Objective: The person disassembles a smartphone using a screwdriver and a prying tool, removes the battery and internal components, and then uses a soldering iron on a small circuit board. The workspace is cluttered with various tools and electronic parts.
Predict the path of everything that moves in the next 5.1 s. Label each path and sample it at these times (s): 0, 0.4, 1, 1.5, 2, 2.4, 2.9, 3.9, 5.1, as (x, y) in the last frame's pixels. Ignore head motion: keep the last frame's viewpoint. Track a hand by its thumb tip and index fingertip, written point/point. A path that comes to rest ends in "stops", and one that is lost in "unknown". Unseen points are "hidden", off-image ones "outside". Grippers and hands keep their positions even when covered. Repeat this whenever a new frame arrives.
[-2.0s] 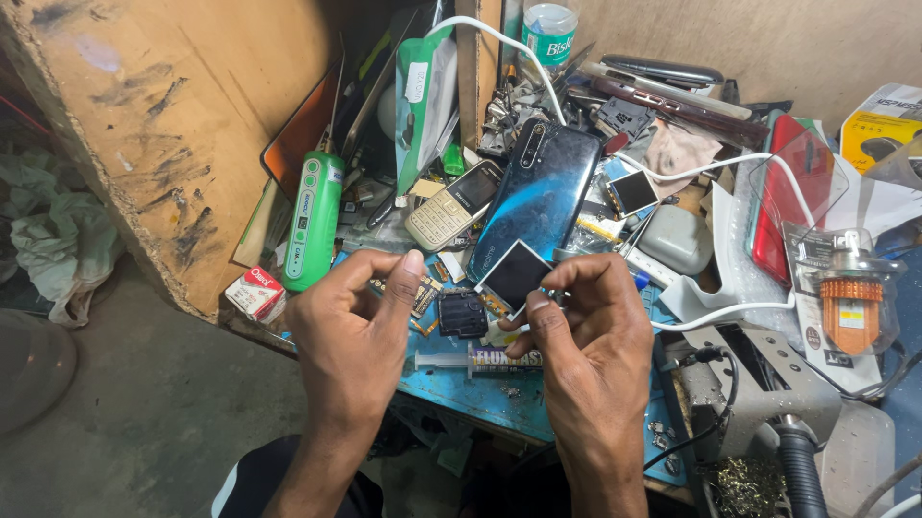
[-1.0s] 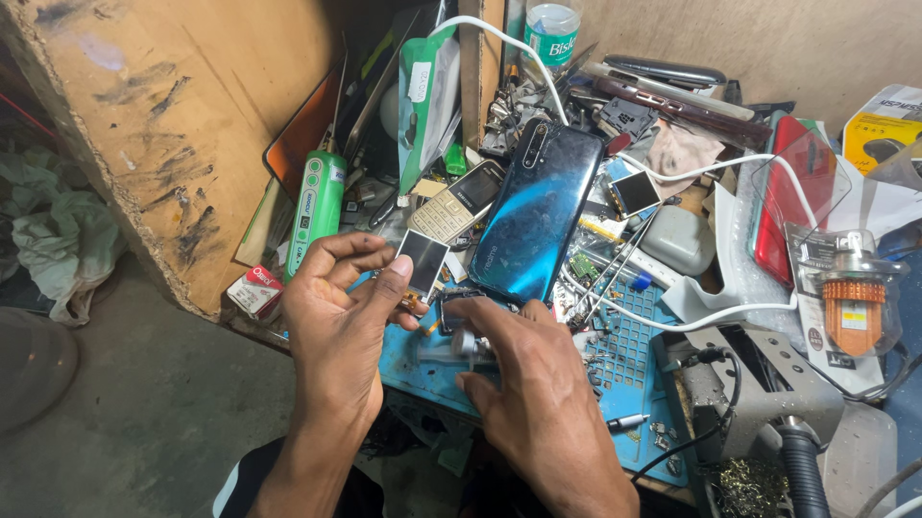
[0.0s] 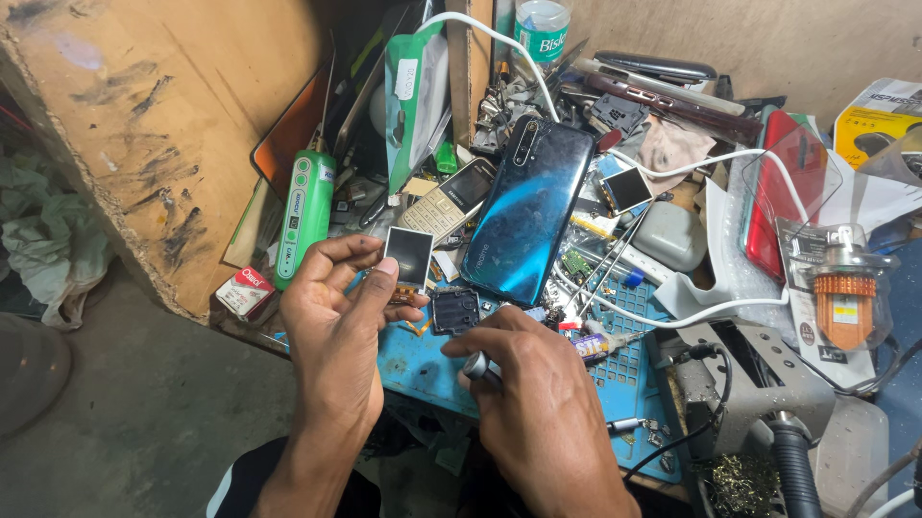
small white-framed LCD screen: (408, 259) (412, 259) (490, 294) (472, 296) (463, 304) (457, 315) (457, 313) (449, 305) (433, 289)
grey precision screwdriver: (486, 370) (496, 380) (577, 325) (560, 330) (609, 333) (577, 312) (544, 317) (524, 323) (588, 309)
flux syringe: (591, 347) (587, 340) (524, 385) stops
left hand: (393, 262)/(380, 243) (395, 263)/(382, 243) (464, 293)/(446, 238) (432, 276)/(419, 247) (450, 288)/(411, 229) (443, 280)/(410, 236) (435, 278)/(404, 232) (423, 276)/(392, 233) (399, 257)/(381, 226)
right hand: (476, 388)/(450, 349) (484, 399)/(467, 376) (496, 293)/(498, 274) (498, 321)/(485, 292) (688, 281)/(570, 271) (647, 280)/(524, 295) (487, 307)/(491, 279) (470, 308)/(476, 278) (533, 284)/(523, 259)

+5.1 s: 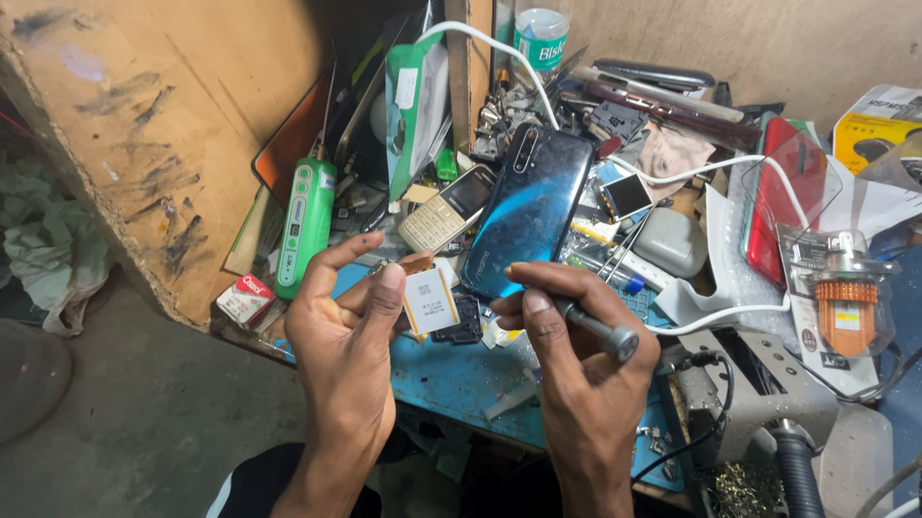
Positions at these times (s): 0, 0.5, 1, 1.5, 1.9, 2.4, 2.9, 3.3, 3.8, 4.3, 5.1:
small white-framed LCD screen: (429, 299) (483, 314) (480, 296) (484, 302) (482, 304) (453, 294) (379, 274) (397, 279) (398, 278) (400, 280) (440, 292)
grey precision screwdriver: (583, 319) (559, 336) (564, 345) (575, 344) (576, 343) (572, 338) (568, 308) (546, 317) (542, 313) (543, 314) (592, 304)
left hand: (396, 268)/(378, 237) (458, 313)/(432, 245) (417, 281)/(428, 277) (443, 298)/(441, 319) (433, 289)/(445, 294) (452, 296)/(420, 240) (396, 273)/(375, 255) (418, 278)/(404, 257) (418, 275)/(398, 259) (418, 279)/(401, 264) (431, 279)/(438, 272)
right hand: (528, 295)/(519, 270) (518, 297)/(495, 295) (499, 311)/(510, 297) (511, 311)/(518, 289) (507, 311)/(513, 292) (501, 308)/(502, 300) (520, 305)/(521, 280) (495, 314)/(500, 288) (494, 312)/(497, 286) (495, 317)/(499, 289) (546, 294)/(549, 283)

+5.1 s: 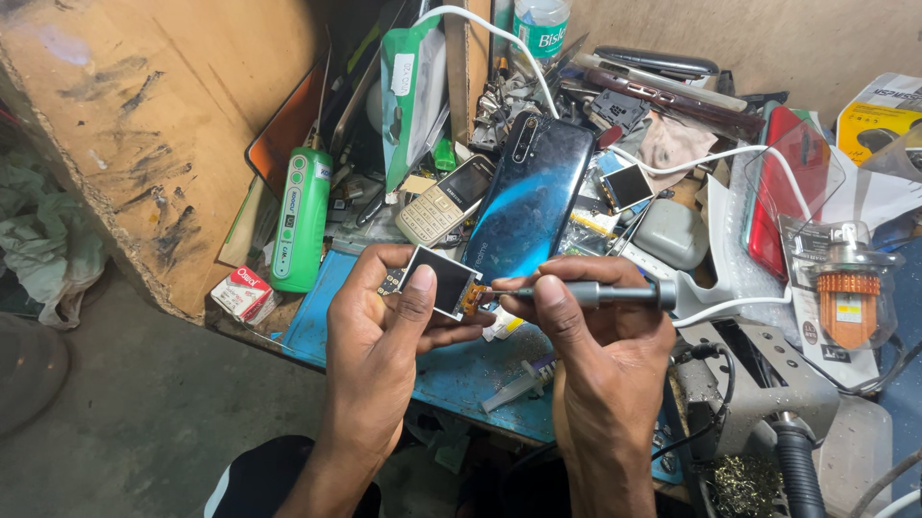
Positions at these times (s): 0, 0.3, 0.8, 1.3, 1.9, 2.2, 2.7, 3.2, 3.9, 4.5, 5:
grey precision screwdriver: (594, 294) (578, 304) (567, 310) (566, 320) (555, 327) (553, 328) (551, 328) (571, 317) (571, 321) (559, 330) (562, 327)
left hand: (428, 268)/(436, 261) (428, 269)/(435, 261) (429, 270)/(436, 268) (430, 273)/(433, 270) (423, 270)/(420, 266) (420, 268)/(416, 265) (419, 267)/(414, 262) (425, 271)/(417, 263) (432, 275)/(423, 264) (425, 271)/(415, 263) (425, 270)/(415, 263)
right hand: (547, 284)/(550, 273) (524, 298)/(532, 279) (509, 308)/(517, 290) (495, 321)/(503, 303) (478, 328)/(489, 308) (482, 319)/(492, 302) (478, 324)/(488, 306) (507, 304)/(517, 289) (502, 310)/(514, 297) (481, 321)/(493, 306) (489, 309)/(497, 297)

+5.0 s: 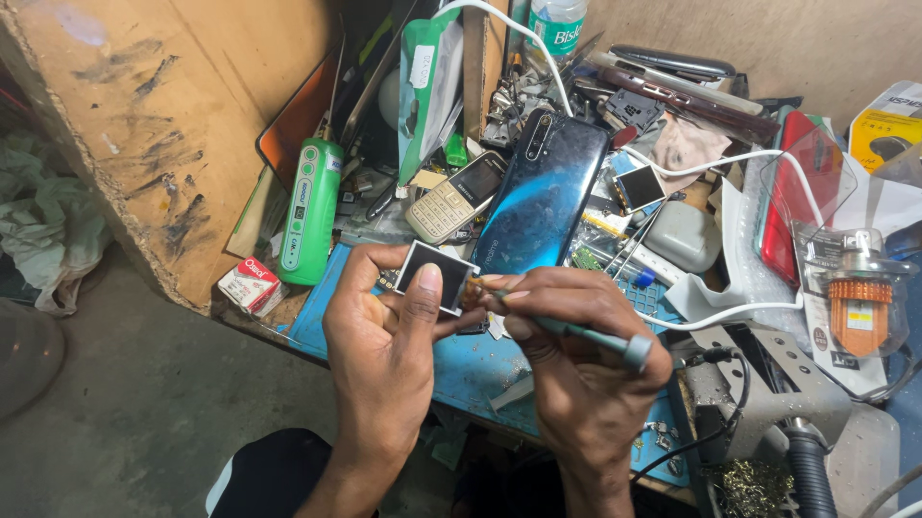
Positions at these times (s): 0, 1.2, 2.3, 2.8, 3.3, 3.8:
grey precision screwdriver: (576, 329) (594, 315) (575, 325) (572, 323) (578, 325) (620, 298)
right hand: (501, 309)/(511, 297) (531, 301)/(543, 284) (508, 321)/(515, 307) (505, 324)/(513, 309) (507, 324)/(519, 308) (600, 285)/(587, 266)

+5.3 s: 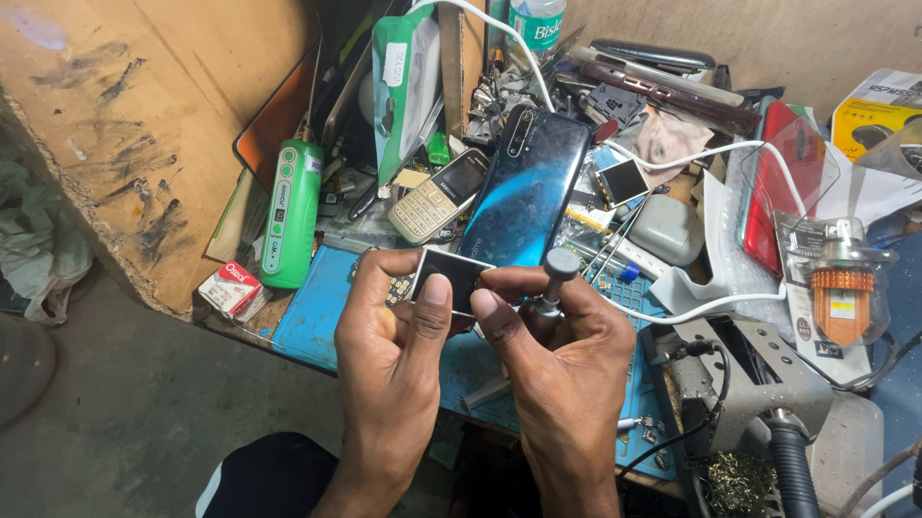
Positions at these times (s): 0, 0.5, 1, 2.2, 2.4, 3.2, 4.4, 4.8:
small white-framed LCD screen: (451, 282) (436, 273) (418, 268) (423, 270) (409, 264) (485, 281) (501, 270) (503, 268)
grey precision screwdriver: (550, 294) (604, 288) (565, 306) (567, 316) (595, 315) (608, 304) (615, 307) (617, 307)
keypad phone circuit board: (398, 286) (398, 286) (398, 286) (398, 286) (398, 286) (398, 286) hidden (435, 284)
left hand: (444, 282)/(439, 266) (453, 288)/(430, 260) (433, 274)/(421, 251) (441, 280)/(424, 251) (425, 272)/(411, 248) (388, 256)/(388, 267) (450, 325)/(443, 262) (435, 351)/(447, 312)
right hand: (479, 296)/(493, 281) (587, 277)/(523, 279) (527, 296)/(526, 269) (520, 300)/(523, 277) (549, 290)/(539, 282) (523, 288)/(533, 286) (540, 279)/(547, 274) (543, 279)/(550, 274)

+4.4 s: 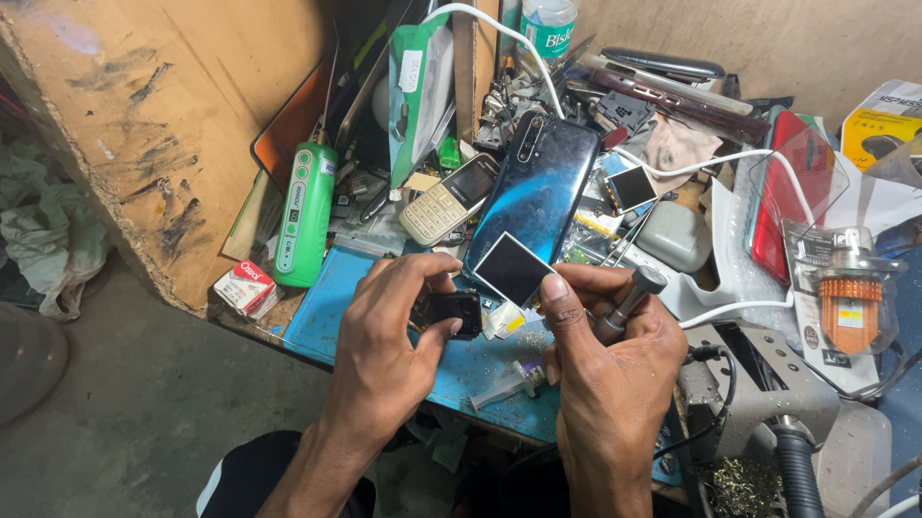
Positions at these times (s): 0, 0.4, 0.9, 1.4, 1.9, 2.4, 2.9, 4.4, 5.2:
small white-framed LCD screen: (513, 269) (515, 267) (518, 265) (520, 263) (518, 263) (492, 275) (466, 312) (444, 315) (466, 330)
grey precision screwdriver: (625, 308) (627, 308) (629, 305) (631, 306) (628, 305) (590, 305) (532, 314) (519, 316) (563, 302)
keypad phone circuit board: hidden (448, 281) (448, 318) (437, 313) (397, 273) (388, 266) (392, 268) (376, 261) (401, 288)
black phone speaker housing: (455, 314) (454, 328) (452, 352) (452, 352) (404, 337) (396, 342) (405, 345) (427, 341) (470, 303)
left hand: (460, 323)/(456, 260) (445, 348)/(459, 310) (437, 341)/(422, 285) (452, 336)/(414, 257) (383, 287)/(382, 241) (358, 275)/(380, 237) (365, 279)/(382, 212) (364, 288)/(350, 202) (364, 277)/(359, 275)
right hand: (551, 279)/(558, 274) (554, 279)/(561, 274) (556, 277)/(563, 270) (558, 278)/(566, 272) (552, 281)/(560, 273) (519, 290)/(532, 282) (489, 318)/(497, 294) (451, 329)/(451, 317) (501, 304)/(504, 287)

